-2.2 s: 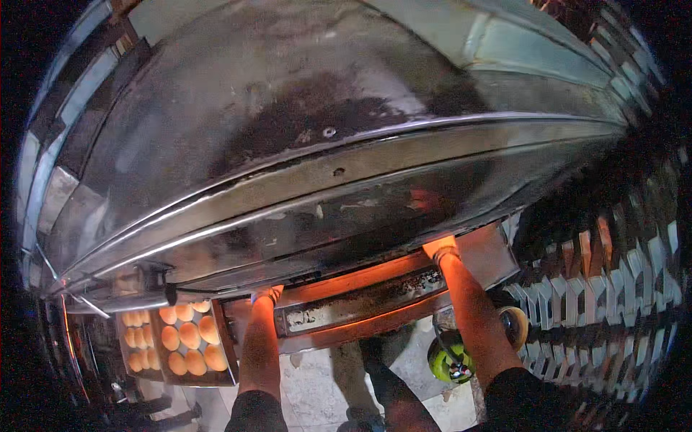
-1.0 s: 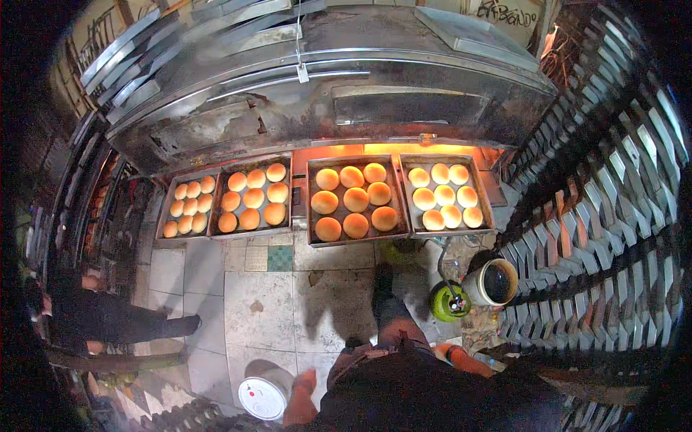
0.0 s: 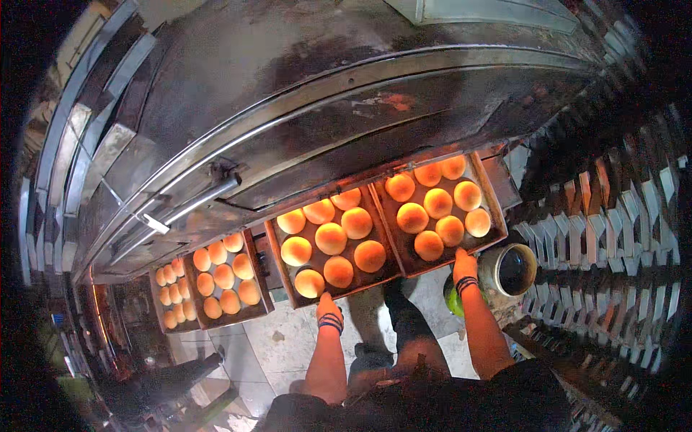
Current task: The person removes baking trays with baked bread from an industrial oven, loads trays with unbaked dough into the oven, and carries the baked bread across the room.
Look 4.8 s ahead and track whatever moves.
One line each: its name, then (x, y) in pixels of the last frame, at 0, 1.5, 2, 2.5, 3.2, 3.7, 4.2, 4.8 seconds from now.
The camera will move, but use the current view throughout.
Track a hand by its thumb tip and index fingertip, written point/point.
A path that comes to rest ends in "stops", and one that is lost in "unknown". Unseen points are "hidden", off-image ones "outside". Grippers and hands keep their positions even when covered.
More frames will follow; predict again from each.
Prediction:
metal tray of golden buns: (173, 295) (173, 295) (173, 295) (173, 295) hidden hidden (194, 361) (156, 374)
metal tray of golden buns: (225, 278) (225, 278) (225, 278) (225, 278) hidden hidden (243, 367) (196, 397)
metal tray of golden buns: (330, 240) (327, 262) (327, 262) (327, 262) hidden hidden hidden hidden
metal tray of golden buns: (437, 205) (444, 248) (444, 248) (444, 248) hidden hidden hidden hidden
wide steel oven door: (265, 167) (213, 224) (187, 281) (234, 265) (230, 291) (199, 308) stops
left hand: (326, 292)/(334, 297) (153, 235)/(155, 228) (188, 311)/(191, 307) outside (252, 384)/(259, 381) (223, 320)/(220, 315) (225, 368)/(228, 365) (187, 378)/(193, 371)
right hand: (459, 249)/(459, 253) (150, 182)/(137, 164) (249, 281)/(239, 279) (307, 267)/(296, 260) (350, 291)/(347, 285) (297, 290)/(299, 286) (302, 367)/(302, 363) (282, 394)/(280, 388)

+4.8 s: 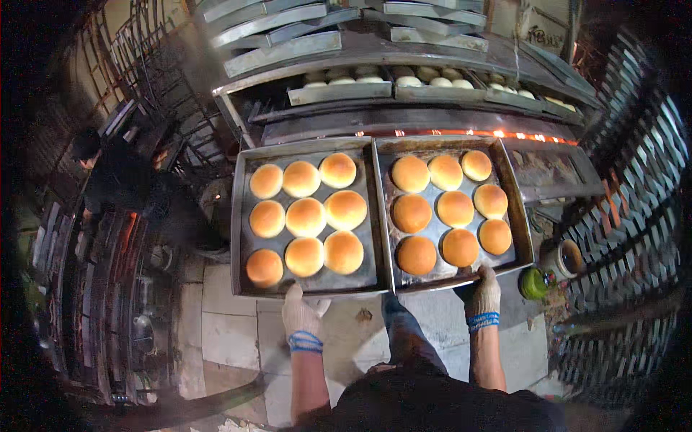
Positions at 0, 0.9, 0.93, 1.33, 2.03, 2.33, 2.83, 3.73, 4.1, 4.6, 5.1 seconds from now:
metal tray of golden buns: (307, 218) (326, 110) (335, 105) (333, 92) stops
metal tray of golden buns: (453, 211) (413, 108) (419, 106) (417, 92) stops
metal tray of pale buns: (341, 86) (341, 86) (341, 86) (350, 84) (314, 244) (325, 291) (329, 251) hidden hidden hidden hidden
metal tray of pale buns: (436, 85) (436, 85) (436, 85) (446, 87) (457, 236) (451, 267) (437, 230) hidden hidden hidden hidden
left hand: (296, 285)/(307, 279) (319, 147)/(312, 141) (321, 143)/(314, 138) (318, 103)/(313, 107) (302, 324)/(306, 321) (314, 357)/(318, 358) (310, 280)/(315, 285) (419, 290)/(413, 293) (402, 411)/(392, 406) (450, 309)/(441, 310) (483, 239)/(481, 240)
right hand: (485, 268)/(477, 266) (433, 129)/(433, 134) (437, 127)/(436, 131) (447, 99)/(445, 106) (474, 304)/(465, 298) (473, 322)/(464, 316) (448, 247)/(440, 245) (449, 285)/(449, 284) (520, 363)/(517, 363) (537, 258)/(536, 253) (539, 234)/(538, 234)

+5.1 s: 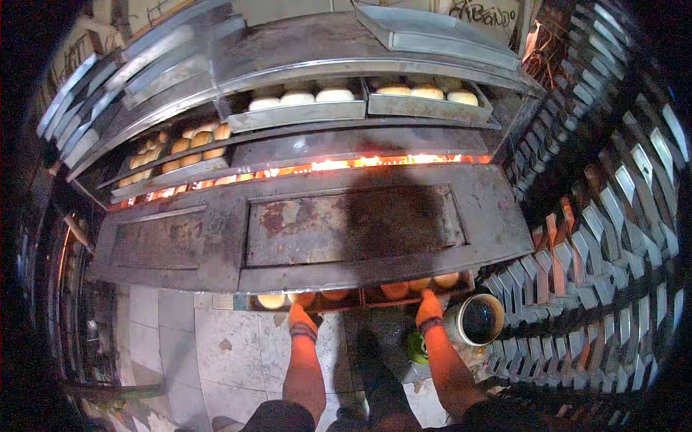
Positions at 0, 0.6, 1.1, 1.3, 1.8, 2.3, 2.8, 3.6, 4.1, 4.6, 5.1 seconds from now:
metal tray of golden buns: (306, 297) (268, 378) (293, 207) (296, 192) (310, 133) (307, 116) stops
metal tray of golden buns: (416, 288) (433, 382) (449, 199) (444, 181) (437, 133) (418, 112) stops
metal tray of pale buns: (299, 105) (299, 105) (299, 105) (299, 105) (299, 105) (280, 129) (269, 329) (303, 316) hidden hidden hidden
metal tray of lightly browned buns: (427, 100) (427, 100) (427, 100) (427, 100) (427, 100) (419, 114) (455, 309) (432, 302) hidden hidden hidden
left hand: (312, 303)/(314, 302) (283, 416)/(294, 412) (283, 283)/(293, 276) (288, 278)/(296, 273) (311, 171)/(307, 184) (265, 137)/(272, 140) (280, 359)/(292, 356) (302, 348)/(310, 344) (312, 310)/(307, 296) (379, 336)/(374, 334) outside
right hand: (420, 299)/(422, 296) (437, 404)/(433, 396) (466, 269)/(453, 271) (454, 279)/(455, 277) (443, 183)/(441, 187) (431, 118)/(424, 119) (472, 329)/(461, 328) (450, 331)/(448, 330) (421, 290)/(425, 280) (377, 351)/(378, 346) (356, 414)/(347, 403)

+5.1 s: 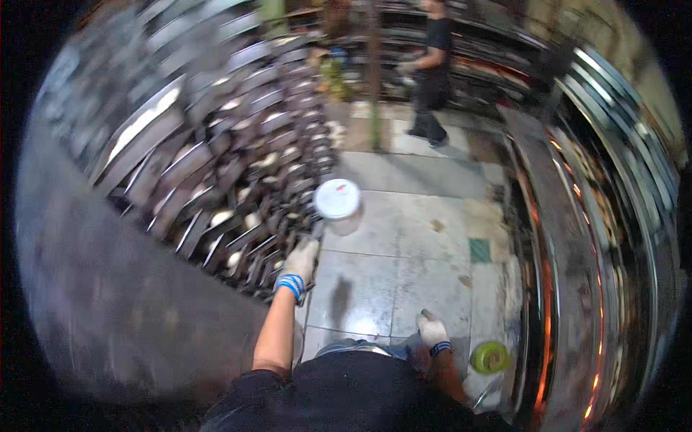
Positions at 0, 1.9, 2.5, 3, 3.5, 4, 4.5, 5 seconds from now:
metal tray of raw dough balls: hidden (514, 217) (510, 221) (561, 267) (564, 260) (569, 239) (588, 221) (613, 291)
metal tray of raw dough balls: hidden (405, 224) (419, 232) (521, 236) (527, 204) (590, 212) stops
left hand: (316, 247)/(314, 245) (392, 231)/(394, 216) (409, 219)/(418, 218) (484, 243)/(485, 240) (498, 217)/(496, 216) (520, 184)/(516, 190) (540, 182)/(541, 192) (564, 238)/(568, 235)
right hand: (420, 318)/(423, 312) (511, 324)/(509, 318) (502, 335)/(501, 328) (523, 339)/(523, 333) (508, 301)/(513, 304) (545, 339)/(549, 335) (603, 303)/(603, 299) (564, 401)/(564, 393)

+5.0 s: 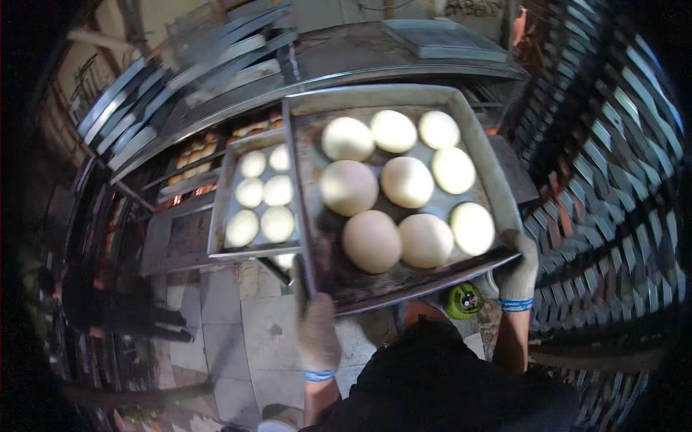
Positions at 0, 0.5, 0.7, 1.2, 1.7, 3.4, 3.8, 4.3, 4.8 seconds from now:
metal tray of raw dough balls: (402, 191) (463, 123) (455, 112) (447, 108) (441, 95) stops
metal tray of raw dough balls: (281, 267) (281, 267) (281, 267) (281, 267) (281, 267) (281, 267) (313, 220) (270, 184) (280, 156)
left hand: (325, 299)/(314, 272) (416, 159)/(409, 147) (412, 148)/(401, 142) (405, 107)/(396, 113) (191, 237)/(188, 234) (305, 150)/(295, 145) (283, 291)/(280, 286) (201, 237)/(208, 235) (220, 175)/(222, 171)
right hand: (524, 237)/(510, 232) (533, 168)/(523, 164) (522, 151)/(515, 149) (490, 111)/(492, 109) (415, 244)/(410, 231) (390, 218)/(383, 207) (387, 177)/(381, 182) (341, 198)/(340, 188) (322, 147)/(331, 135)

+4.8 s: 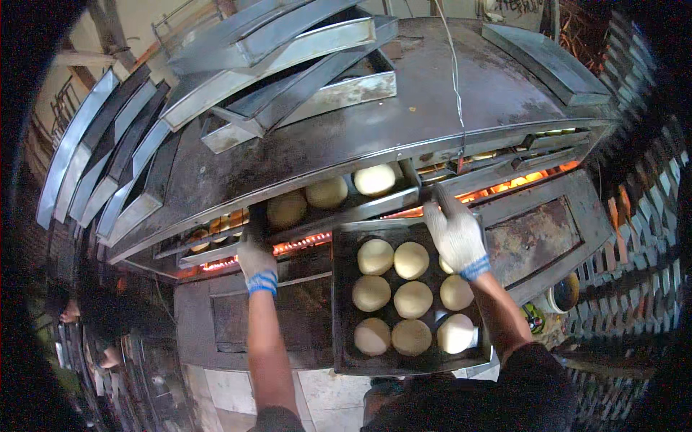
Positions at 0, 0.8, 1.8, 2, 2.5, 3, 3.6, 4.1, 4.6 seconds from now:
metal tray of raw dough balls: (330, 197) (312, 191) (312, 191) (312, 191) (312, 191) (312, 191) hidden hidden hidden
metal tray of raw dough balls: (412, 298) (363, 301) (208, 245) (230, 220) (200, 236) (200, 236) hidden hidden hidden
wide steel oven door: (476, 259) (476, 259) (476, 259) (476, 259) (476, 259) (383, 275) (406, 207) (363, 211) (354, 150)
small lamp hanging on a wire: (461, 164) (461, 164) (461, 164) (461, 164) (461, 164) (435, 123) (444, 197) (437, 182) (437, 182)
left hand: (257, 237)/(255, 229) (288, 374)/(288, 361) (170, 268)/(169, 257) (195, 249)/(189, 245) (286, 383)/(297, 375) (383, 346)/(381, 338) (314, 233)/(328, 230) (347, 245)/(331, 237) (377, 428)/(375, 427)
right hand: (435, 215)/(440, 192) (444, 364)/(436, 362) (275, 247)/(286, 232) (368, 287)/(384, 274) (445, 326)/(454, 307) (425, 111)/(436, 109) (437, 227)/(435, 188) (394, 197)/(425, 155) (487, 388)/(489, 389)

